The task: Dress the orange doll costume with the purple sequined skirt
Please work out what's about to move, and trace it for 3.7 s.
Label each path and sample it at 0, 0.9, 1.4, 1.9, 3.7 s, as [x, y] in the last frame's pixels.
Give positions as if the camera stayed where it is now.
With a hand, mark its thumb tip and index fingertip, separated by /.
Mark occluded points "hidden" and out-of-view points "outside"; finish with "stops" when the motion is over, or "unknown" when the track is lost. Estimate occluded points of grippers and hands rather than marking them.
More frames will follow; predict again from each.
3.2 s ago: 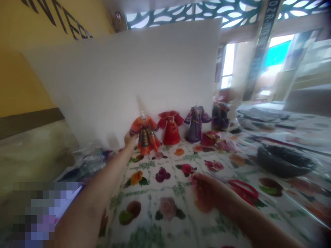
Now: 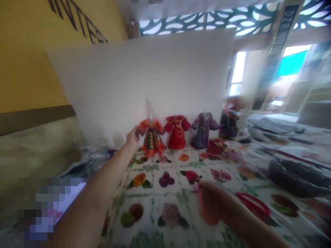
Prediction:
thin pink pen-like tool: [199, 192] [199, 194] [200, 194] [199, 193] [201, 200]
left hand: [135, 125]/[136, 126] [135, 133]/[137, 134] unknown
right hand: [198, 184]/[200, 185] [199, 183]/[200, 184] [199, 184]/[200, 185] [198, 183]/[200, 184] [156, 119]/[153, 121]

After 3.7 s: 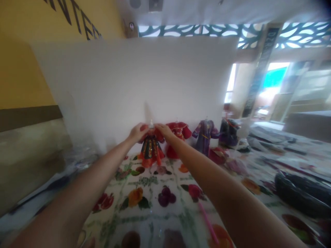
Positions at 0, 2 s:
right hand: [155, 125]/[152, 127] [194, 177]/[189, 178]

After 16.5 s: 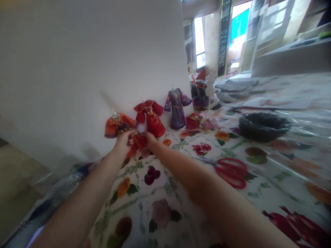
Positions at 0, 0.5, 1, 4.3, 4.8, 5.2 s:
left hand: [132, 128]/[134, 130] [132, 128]/[134, 130] [132, 128]/[134, 130] [150, 151]/[149, 153] [146, 162]/[146, 161] [142, 183]/[144, 182]

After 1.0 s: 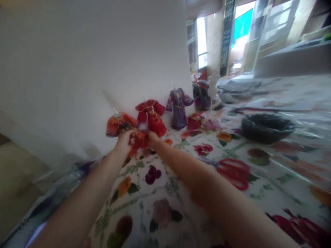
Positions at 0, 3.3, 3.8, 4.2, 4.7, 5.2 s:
left hand: [133, 127]/[136, 129] [151, 151]/[150, 152] [147, 161]/[147, 161] [143, 183]/[145, 181] [134, 245]/[140, 240] [124, 240]/[131, 233]

